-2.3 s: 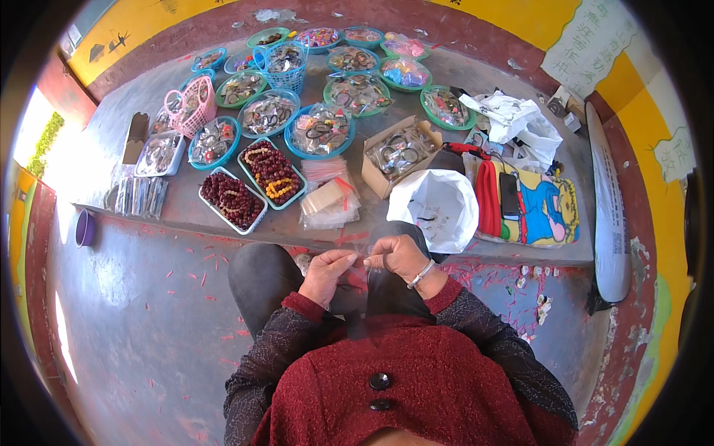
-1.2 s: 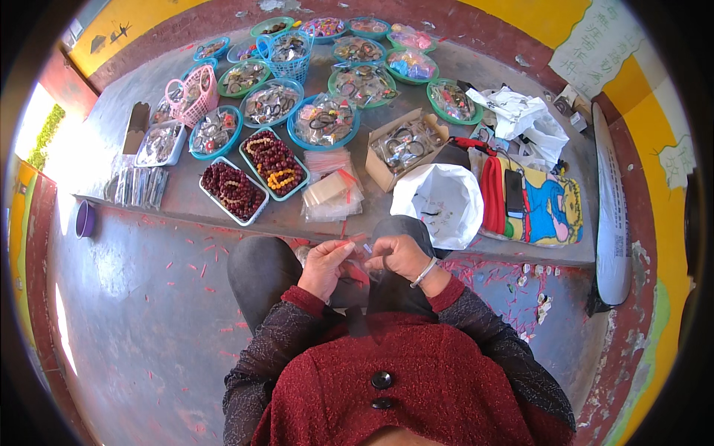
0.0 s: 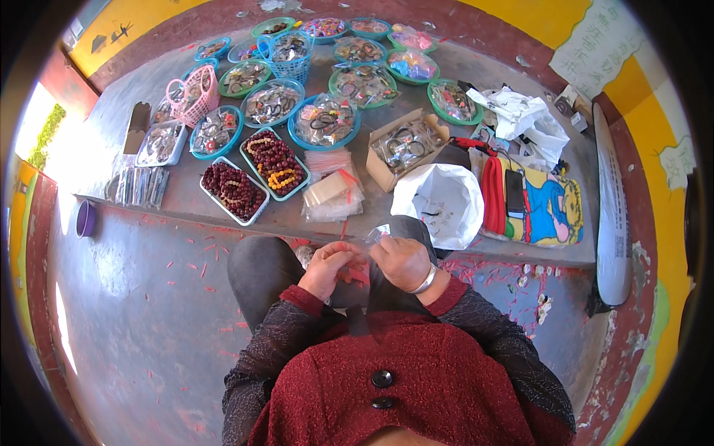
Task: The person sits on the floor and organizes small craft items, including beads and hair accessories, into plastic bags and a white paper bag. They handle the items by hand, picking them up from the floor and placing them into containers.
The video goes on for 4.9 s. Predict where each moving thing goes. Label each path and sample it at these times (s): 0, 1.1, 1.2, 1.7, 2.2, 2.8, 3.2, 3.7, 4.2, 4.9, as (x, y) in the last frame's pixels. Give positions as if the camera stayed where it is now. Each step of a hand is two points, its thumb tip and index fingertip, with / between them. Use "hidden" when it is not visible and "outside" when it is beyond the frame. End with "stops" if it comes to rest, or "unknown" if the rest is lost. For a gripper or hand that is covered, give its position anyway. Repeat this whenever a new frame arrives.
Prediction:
small clear plastic bag: (366, 243) (346, 264) (351, 264) (358, 273) (361, 267) (361, 268) (363, 267) (364, 267) (367, 268) (368, 255)
small purple hair ornament: hidden (379, 245) (382, 244) (356, 258) (365, 254) (362, 257) hidden hidden hidden (367, 251)
black hair tie with bead: hidden (401, 252) (413, 253) (388, 260) (389, 253) (378, 264) (380, 269) hidden hidden (403, 267)
left hand: (350, 252)/(358, 251) (344, 252)/(341, 250) (349, 254)/(345, 253) (366, 264)/(358, 259) (366, 262)/(361, 256) (362, 265)/(361, 256) (362, 265)/(364, 258) (359, 264)/(369, 255) (362, 263)/(373, 251) (351, 252)/(362, 238)
right hand: (380, 255)/(385, 256) (381, 241)/(374, 235) (391, 242)/(383, 236) (364, 255)/(358, 253) (374, 252)/(374, 245) (367, 256)/(365, 251) (380, 265)/(370, 261) (380, 267)/(374, 265) (375, 268)/(371, 265) (383, 263)/(379, 252)

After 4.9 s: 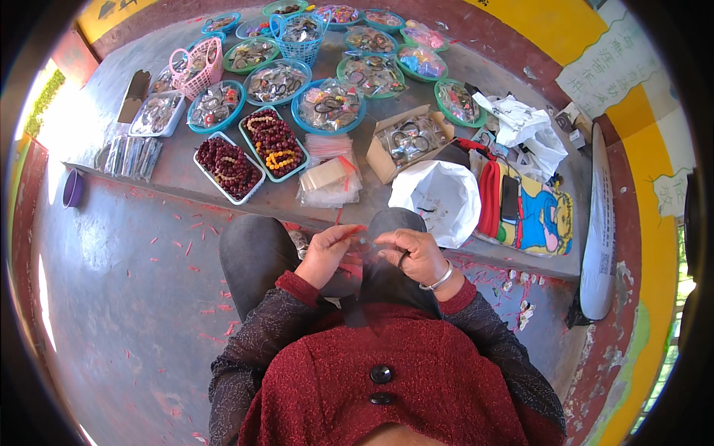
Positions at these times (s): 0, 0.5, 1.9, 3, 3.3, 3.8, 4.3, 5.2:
small clear plastic bag: (367, 244) (371, 238) (372, 230) (371, 230) (365, 236) (359, 241) (349, 227) (348, 233)
small purple hair ornament: (366, 241) (372, 239) (372, 239) (371, 239) (366, 243) (364, 247) (355, 235) (348, 240)
black hair tie with bead: (403, 260) (414, 247) (404, 242) (397, 248) (395, 251) (396, 249) (379, 262) (409, 246)
thin red peel-off strip: hidden hidden (379, 207) (372, 215) (363, 212) (346, 205) (330, 199) (333, 214)
left hand: (349, 240)/(360, 227) (347, 240)/(358, 226) (358, 243)/(365, 244) (360, 243)/(361, 236) (350, 234)/(356, 232) (341, 227)/(348, 227) (322, 219)/(328, 220) (331, 221)/(338, 218)
right hand: (383, 254)/(379, 243) (393, 230)/(382, 224) (393, 221)/(390, 223) (385, 228)/(382, 230) (380, 232)/(377, 232) (378, 234)/(374, 233) (361, 246)/(358, 251) (391, 231)/(384, 231)

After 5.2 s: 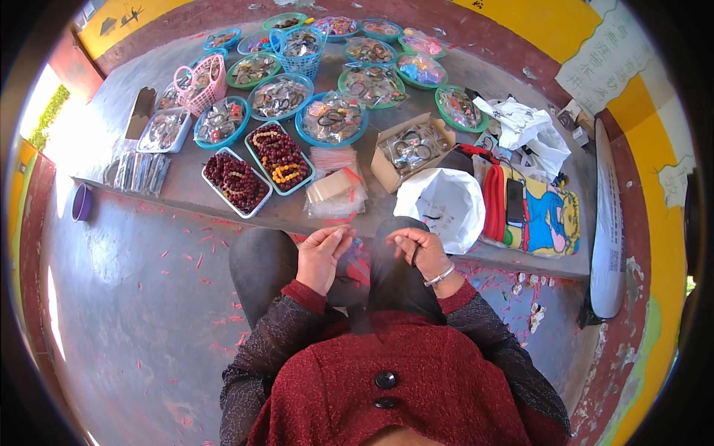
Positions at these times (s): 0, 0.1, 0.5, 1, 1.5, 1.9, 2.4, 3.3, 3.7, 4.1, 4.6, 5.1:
small clear plastic bag: (354, 243) (357, 243) (359, 241) (359, 244) (357, 244) (353, 243) (345, 242) (358, 252) (358, 251) (357, 254) (360, 252) (376, 265)
small purple hair ornament: (354, 250) (357, 250) hidden hidden hidden hidden (338, 242) (362, 253) (363, 254) (362, 258) (363, 255) (378, 274)
black hair tie with bead: (414, 253) (413, 252) (380, 263) (373, 264) (375, 265) (375, 264) (375, 265) (440, 248) (512, 279) (520, 283) (530, 289) (492, 283)
thin red peel-off strip: (338, 224) (346, 224) (357, 232) hidden hidden hidden hidden (413, 236) (494, 269) hidden hidden hidden
left hand: (337, 231)/(343, 229) (340, 234)/(348, 230) (353, 242)/(360, 235) (361, 254)/(366, 241) (364, 257)/(368, 244) (363, 254)/(366, 242) (362, 252)/(364, 240) (343, 239)/(357, 238) (338, 241)/(350, 240) (340, 239)/(349, 240) (339, 237)/(350, 237) (352, 253)/(368, 249)
right hand: (395, 239)/(389, 240) (399, 241)/(392, 237) (367, 251)/(364, 241) (373, 252)/(369, 244) (375, 255)/(376, 252) (375, 248)/(373, 244) (372, 248)/(374, 245) (426, 233)/(425, 233) (497, 272)/(495, 275) (521, 308)/(518, 310) (518, 274)/(512, 275) (390, 268)/(388, 254)

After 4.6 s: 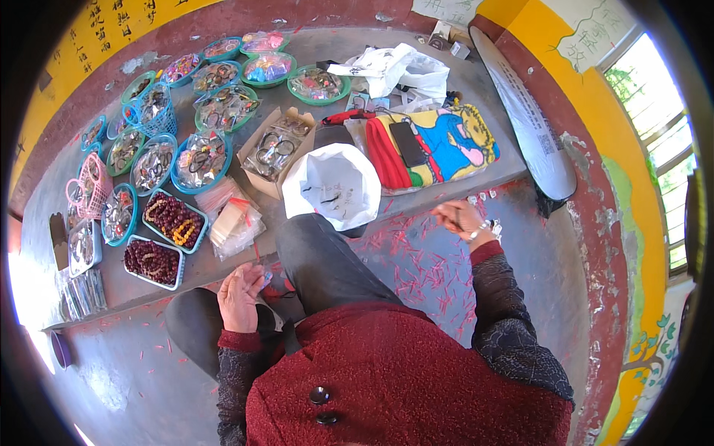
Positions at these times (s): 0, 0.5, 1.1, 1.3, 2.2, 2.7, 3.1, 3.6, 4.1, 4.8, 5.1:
small clear plastic bag: (262, 277) (276, 282) (279, 285) (280, 285) (278, 283) (273, 282) (278, 284) (276, 285) (279, 281) (281, 136) (264, 145)
small purple hair ornament: (267, 278) (282, 289) (283, 288) (285, 289) (287, 288) (276, 286) (279, 289) hidden hidden (277, 137) (263, 147)
black hair tie with bead: (457, 221) (407, 238) (308, 268) (311, 269) (311, 267) (311, 263) (307, 267) (302, 281) (308, 275) (312, 148) (288, 195)
left hand: (237, 273)/(247, 268) (247, 284)/(260, 273) (262, 284)/(265, 274) (264, 283)/(269, 275) (258, 281)/(265, 272) (260, 280)/(264, 278) (266, 283)/(270, 282) (271, 290)/(272, 287) (265, 291)/(267, 283) (253, 275)/(255, 270) (259, 273)/(257, 264)
right hand: (437, 213)/(431, 217) (289, 279)/(283, 267) (286, 269)/(284, 271) (286, 268)/(282, 268) (298, 267)/(286, 272) (283, 270)/(273, 259) (282, 273)/(281, 270) (282, 285)/(278, 280) (287, 279)/(282, 274) (295, 137)/(292, 138) (280, 174)/(250, 194)

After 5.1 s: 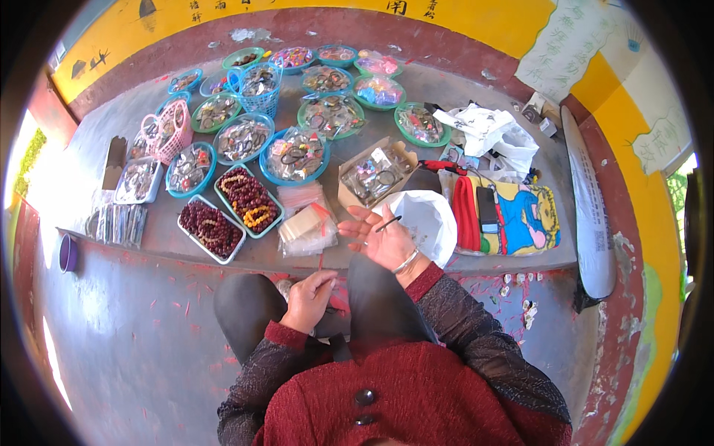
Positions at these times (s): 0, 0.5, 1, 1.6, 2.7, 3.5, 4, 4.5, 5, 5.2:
black hair tie with bead: (387, 224) (335, 262) (326, 256) (356, 254) (351, 253) (351, 253) (351, 258) (322, 228) stops
small clear plastic bag: hidden hidden hidden hidden (306, 225) (322, 219) (331, 256) (264, 240) (270, 240) (293, 245)
pack of clear bags with tan card: (303, 223) (303, 223) (303, 223) (303, 223) (303, 223) (314, 211) (306, 225) stops
left hand: (332, 284)/(332, 275) (324, 274)/(331, 275) (311, 268)/(322, 269) (325, 267)/(334, 271) (308, 241)/(304, 236) (312, 221)/(317, 219) (311, 261)/(314, 261) (251, 248)/(255, 244) (255, 248)/(259, 242) (271, 250)/(279, 245)
right hand: (387, 202)/(351, 209) (336, 256)/(319, 264) (348, 266)/(344, 253) (363, 255)/(362, 253) (361, 252)/(357, 251) (359, 250)/(349, 242) (352, 248)/(348, 251) (316, 218)/(319, 222) (325, 216)/(322, 217) (327, 225)/(319, 224)

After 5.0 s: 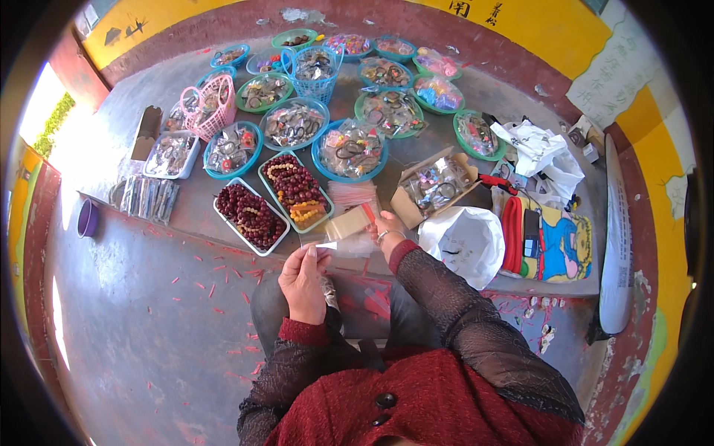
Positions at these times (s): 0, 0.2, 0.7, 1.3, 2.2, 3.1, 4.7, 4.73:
black hair tie with bead: (374, 237) (376, 240) (421, 268) (415, 283) (427, 275) (403, 297) (384, 292) (384, 292)
small clear plastic bag: (327, 246) (353, 256) (394, 281) (397, 292) (400, 285) (395, 309) (379, 303) (378, 303)
left hand: (309, 253)/(315, 247) (329, 258)/(338, 253) (379, 290)/(387, 279) (387, 303)/(392, 297) (378, 293)/(388, 283) (387, 309)/(387, 302) (378, 297)/(371, 298) (378, 297)/(371, 297)
right hand: (375, 218)/(370, 219) (381, 231)/(373, 229) (413, 279)/(405, 275) (404, 301)/(404, 298) (416, 299)/(418, 298) (408, 303)/(402, 296) (399, 293)/(397, 285) (400, 292)/(398, 284)

